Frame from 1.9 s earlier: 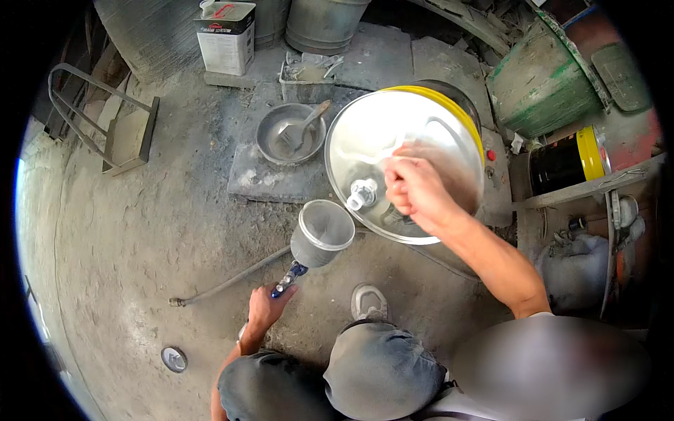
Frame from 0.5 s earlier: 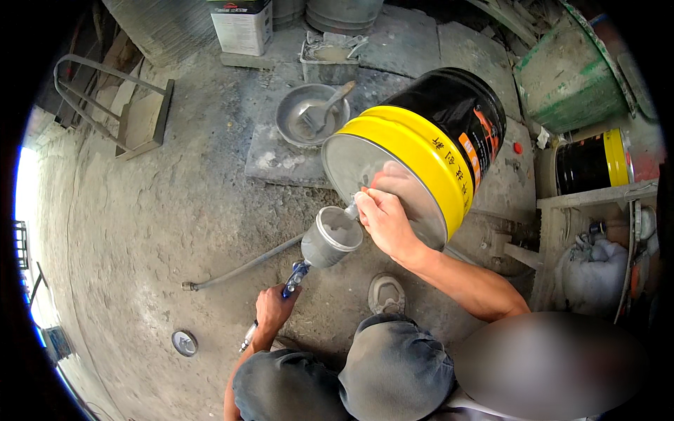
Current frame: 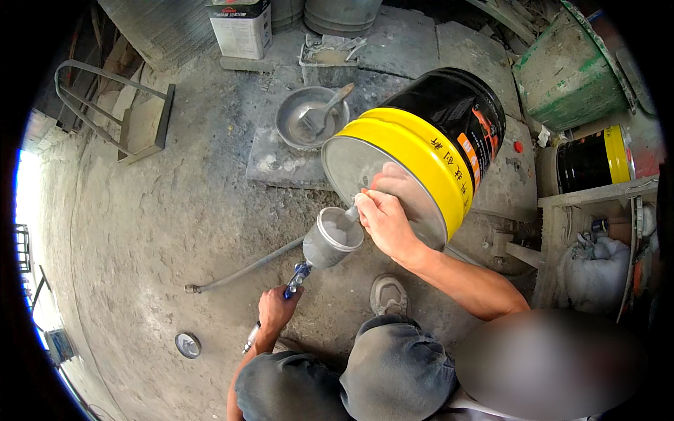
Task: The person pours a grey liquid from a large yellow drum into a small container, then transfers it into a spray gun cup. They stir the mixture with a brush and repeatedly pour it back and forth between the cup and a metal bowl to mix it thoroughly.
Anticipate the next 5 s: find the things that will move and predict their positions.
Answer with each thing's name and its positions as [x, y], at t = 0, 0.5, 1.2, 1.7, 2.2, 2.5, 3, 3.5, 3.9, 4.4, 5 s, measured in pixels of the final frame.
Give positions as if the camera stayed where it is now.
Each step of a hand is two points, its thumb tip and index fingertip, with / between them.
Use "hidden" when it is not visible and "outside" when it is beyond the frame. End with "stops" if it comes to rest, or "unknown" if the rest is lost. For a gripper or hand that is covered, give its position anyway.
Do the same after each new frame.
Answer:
black and yellow drum: [418, 154] [418, 151] [468, 121] [449, 98] stops
blue spray gun with grey cup: [311, 261] [310, 261] [333, 240] [272, 258] [239, 338] [267, 372] [290, 393] [255, 343] [235, 300] [260, 275] [267, 272]
round grey cup lid: [189, 345] [189, 345] [189, 345] [189, 345] [189, 345] [189, 345] [187, 348] [165, 328] [172, 312] [233, 291] [223, 297]
left hand: [302, 290]/[290, 297] [302, 290]/[290, 297] [319, 270]/[308, 274] [276, 291]/[274, 295] [255, 348]/[258, 349] [277, 371]/[274, 370] [292, 391]/[288, 389] [263, 355]/[261, 358] [248, 321]/[249, 323] [261, 309]/[258, 303] [269, 300]/[265, 303]
right hand: [359, 196]/[361, 218] [362, 193]/[365, 214] [480, 93]/[483, 105] unknown

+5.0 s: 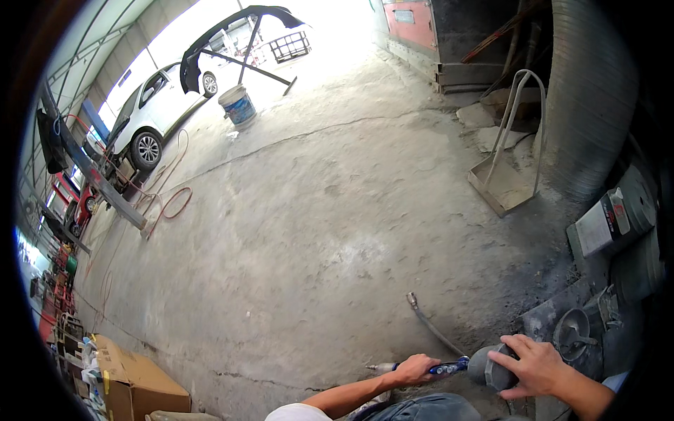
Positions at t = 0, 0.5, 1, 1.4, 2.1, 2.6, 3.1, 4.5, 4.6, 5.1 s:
blue spray gun with grey cup: [465, 365] [457, 367] [481, 320] [537, 297] [528, 352] [595, 378] [589, 384] hidden hidden hidden
round grey cup lid: [502, 368] [487, 366] [523, 299] [580, 247] [565, 305] hidden [627, 354] hidden hidden hidden
grey air hose with metal coupler: [440, 336] [440, 336] [440, 336] [440, 336] [464, 355] [491, 379] [515, 405] [494, 391] [496, 396] [503, 387]
left hand: [442, 376]/[431, 370] [447, 376]/[434, 371] [463, 350]/[455, 346] [490, 358]/[505, 342] [412, 300]/[408, 297] [428, 294]/[427, 293] [546, 358]/[532, 360] [579, 397]/[565, 399] [582, 400]/[565, 404] [576, 406]/[561, 408]
right hand: [501, 396]/[490, 360] [476, 392]/[489, 342] [498, 352]/[524, 314] [521, 315]/[516, 321] [521, 367]/[523, 376] [579, 392]/[579, 399] [574, 390]/[574, 395] unknown

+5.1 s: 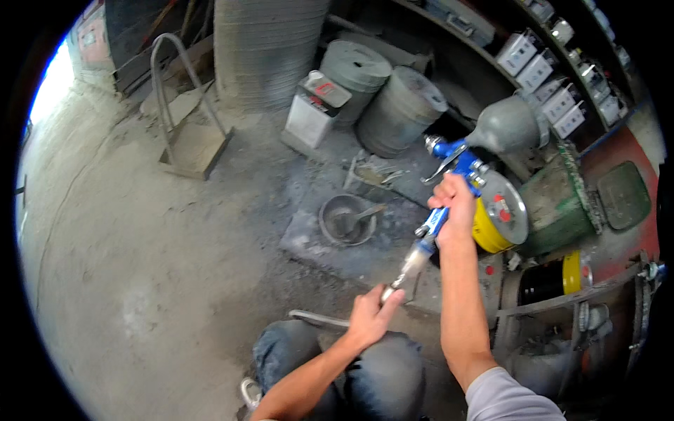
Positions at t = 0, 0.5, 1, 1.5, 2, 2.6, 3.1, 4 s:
blue spray gun with grey cup: [463, 158] [486, 199] [494, 203] [460, 188] [449, 177] [447, 182] [446, 184] [432, 187]
round grey cup lid: [534, 118] [543, 159] [555, 176] [495, 130] [442, 101] [440, 109] [440, 110] [418, 112]
grey air hose with metal coupler: [319, 318] [321, 311] [320, 301] [380, 312] [390, 309] [395, 309] [398, 314] [394, 328]
left hand: [401, 292]/[389, 299] [418, 315]/[406, 318] [444, 276]/[428, 261] [455, 217]/[447, 209] [454, 185]/[429, 185] [446, 199]/[428, 195] [437, 206]/[421, 212] [404, 293]/[386, 292]
right hand: [448, 173]/[455, 187] [468, 207]/[468, 201] [474, 211]/[471, 215] [434, 204]/[467, 192] [411, 205]/[451, 182] [412, 205]/[453, 186] [419, 206]/[455, 189] [414, 216]/[448, 190]

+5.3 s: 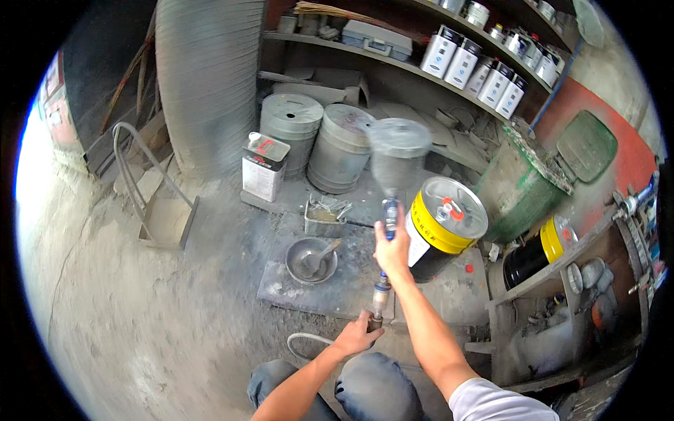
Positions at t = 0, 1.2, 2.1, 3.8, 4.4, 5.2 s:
blue spray gun with grey cup: [392, 208] [285, 215] [311, 318] [306, 320] [300, 345] [355, 315]
round grey cup lid: [399, 136] hidden [334, 236] [326, 239] [327, 256] [330, 291]
grey air hose with metal coupler: [305, 337] [267, 308] [308, 375] stops
left hand: [383, 330]/[370, 319] [252, 314]/[253, 313] [207, 359]/[196, 359] [292, 405]/[277, 386] [287, 332]/[272, 300] [344, 310]/[339, 283]
right hand: [377, 224]/[397, 206] [341, 194]/[354, 210] [337, 308]/[340, 313] [340, 309]/[344, 309] [324, 345]/[322, 338] [351, 347]/[343, 327]

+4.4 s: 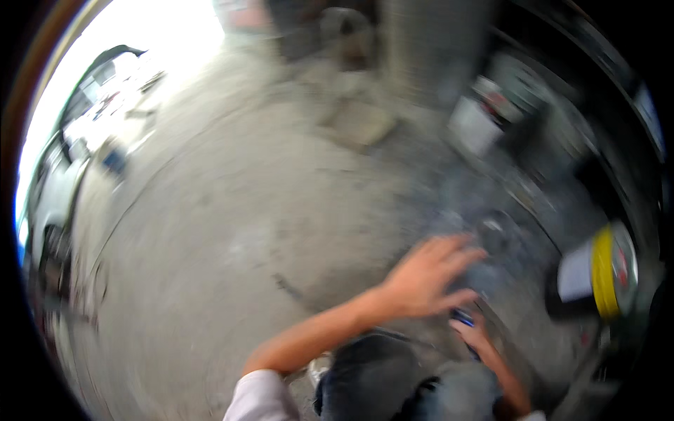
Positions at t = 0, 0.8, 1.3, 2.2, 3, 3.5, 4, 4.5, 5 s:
blue spray gun with grey cup: [461, 314] [487, 318] [514, 313] [531, 295] [555, 254] [536, 305] [547, 290] stops
round grey cup lid: [518, 241] [514, 277] [521, 273] [480, 203] [486, 200] [480, 195] [481, 216] [481, 225] [482, 227]
left hand: [470, 294]/[481, 253] [511, 304]/[524, 274] [514, 301]/[526, 254] [494, 217]/[464, 188] [501, 203]/[474, 182] [470, 182]/[470, 194] [476, 213]/[469, 214] [477, 223]/[468, 219] [476, 230]/[478, 215]
right hand: [451, 322]/[452, 314] [471, 341]/[480, 317] [498, 332]/[509, 314] [517, 322]/[530, 303] [556, 295]/[560, 265] [524, 331]/[534, 312] [541, 275]/[545, 266] [512, 230]/[515, 231] [509, 247]/[508, 247]

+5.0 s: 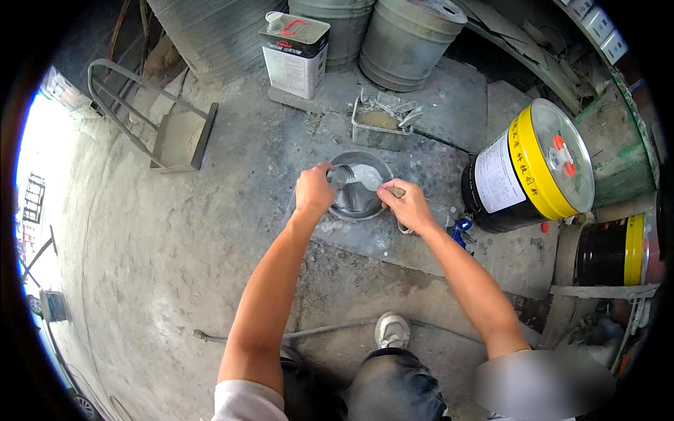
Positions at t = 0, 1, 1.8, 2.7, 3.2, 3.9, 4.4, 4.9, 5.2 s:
wooden-handled paintbrush: [374, 194] [374, 192] [368, 196] [376, 191] [376, 178] [370, 191] [369, 192] [390, 179] [370, 191]
left hand: [332, 189]/[327, 170] [338, 183]/[341, 156] [329, 182]/[330, 163] [339, 191]/[345, 162] [327, 181]/[339, 161] [320, 184]/[334, 163] [323, 184]/[331, 163] [325, 182]/[333, 164] [319, 180]/[327, 165]
right hand: [377, 193]/[378, 191] [383, 188]/[383, 187] [375, 208]/[377, 199] [380, 198]/[382, 190] [381, 197]/[380, 187] [376, 195]/[377, 187] [376, 195]/[376, 187] [390, 180]/[392, 176] [374, 193]/[376, 187]

